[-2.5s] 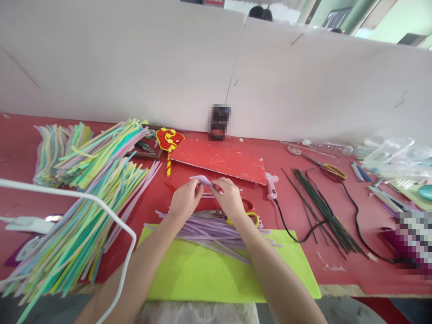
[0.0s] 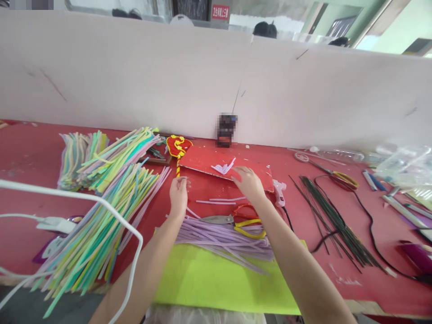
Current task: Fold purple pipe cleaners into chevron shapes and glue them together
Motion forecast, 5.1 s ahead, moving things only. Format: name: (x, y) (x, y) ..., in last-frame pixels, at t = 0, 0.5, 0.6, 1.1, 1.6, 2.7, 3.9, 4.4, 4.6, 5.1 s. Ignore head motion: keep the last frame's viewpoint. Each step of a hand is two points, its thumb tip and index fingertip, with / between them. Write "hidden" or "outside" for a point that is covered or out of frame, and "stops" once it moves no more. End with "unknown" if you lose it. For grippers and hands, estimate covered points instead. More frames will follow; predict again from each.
red rectangular board: (226, 168) (227, 164) (227, 161) (214, 157) (196, 178) (197, 177) (198, 176) (209, 172) (218, 179) (222, 189)
pink hot glue gun: (279, 191) (279, 191) (279, 191) (279, 191) (279, 191) (296, 189) stops
left hand: (185, 179)/(186, 179) (215, 204)/(222, 192) (216, 203)/(224, 192) (215, 211)/(223, 208) (214, 212)/(219, 212) (213, 209)/(222, 207) (178, 189)/(187, 171) (186, 187)/(196, 171) (196, 193)/(209, 178) (203, 201)/(213, 184)
right hand: (235, 177)/(232, 168) (248, 182)/(239, 170) (250, 181)/(241, 168) (244, 184)/(232, 168) (224, 196)/(217, 186) (298, 196)/(304, 194) (232, 206)/(230, 209) (233, 214)/(230, 218) (237, 209)/(231, 209) (233, 205)/(231, 190)

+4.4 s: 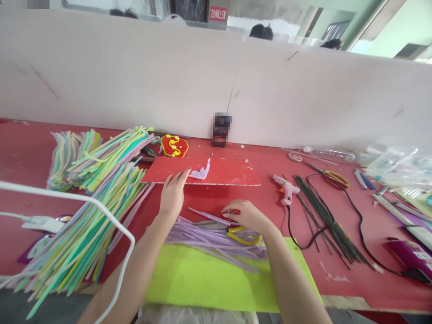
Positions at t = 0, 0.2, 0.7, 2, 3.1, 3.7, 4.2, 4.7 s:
red rectangular board: (202, 171) (211, 178) (215, 188) (221, 184) (216, 185) (216, 188) stops
left hand: (179, 186)/(190, 171) (189, 192)/(202, 177) (196, 200)/(206, 183) (167, 176)/(158, 162) (172, 180)/(171, 168) (173, 186)/(167, 168) (173, 188)/(168, 172) (175, 189)/(170, 173)
right hand: (226, 213)/(222, 217) (229, 208)/(223, 208) (226, 204)/(224, 189) (237, 200)/(224, 189) (225, 200)/(218, 191) (247, 199)/(245, 189) (246, 203)/(246, 192) (246, 205)/(248, 193)

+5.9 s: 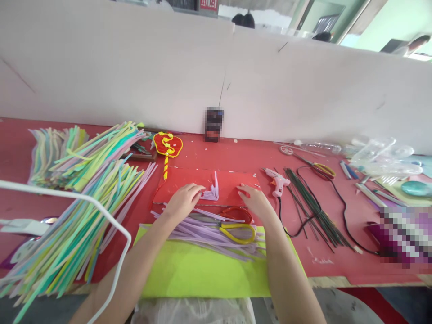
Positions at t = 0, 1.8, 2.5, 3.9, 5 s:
left hand: (199, 194)/(204, 189) (194, 196)/(192, 180) (201, 196)/(204, 182) (200, 201)/(204, 185) (199, 177)/(205, 182)
right hand: (241, 193)/(236, 188) (246, 196)/(241, 189) (221, 250)/(212, 222) (222, 176)/(218, 175) (209, 185)/(206, 179)

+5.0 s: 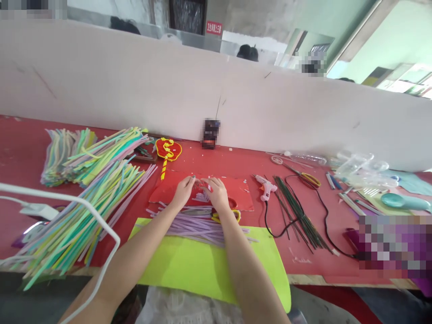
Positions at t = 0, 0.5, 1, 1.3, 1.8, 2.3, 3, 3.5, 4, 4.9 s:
purple pipe cleaner chevron piece: (202, 193) (202, 193) (206, 193) (206, 187) (204, 179) (201, 180) (199, 183) stops
left hand: (194, 177)/(199, 183) (197, 178)/(202, 185) (201, 196)/(202, 185) (201, 185)/(199, 178) (201, 181)/(196, 177) (199, 181)/(196, 174) (196, 176)/(191, 170) stops
right hand: (202, 186)/(201, 180) (206, 182)/(203, 185) (209, 183)/(211, 185) (210, 180)/(217, 172) (215, 176)/(217, 177) (206, 180)/(205, 179) (203, 182)/(203, 182) stops

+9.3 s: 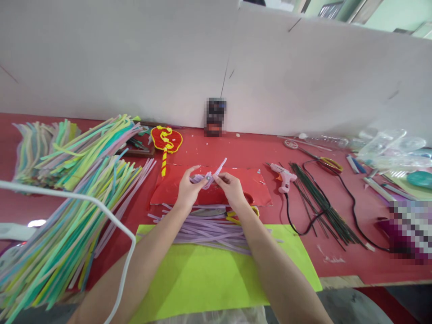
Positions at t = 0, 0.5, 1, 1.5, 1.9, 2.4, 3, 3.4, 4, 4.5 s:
purple pipe cleaner chevron piece: (208, 179) (209, 179) (210, 179) (209, 179) (210, 177) (210, 175) (211, 172) (213, 171) stops
left hand: (210, 178)/(199, 166) (210, 180)/(202, 167) (208, 180)/(202, 168) (208, 178)/(201, 165) (210, 179)/(197, 163) (211, 177)/(197, 162) (207, 177)/(197, 164) (210, 179)/(201, 165) (210, 178)/(205, 168) (212, 181)/(212, 185)

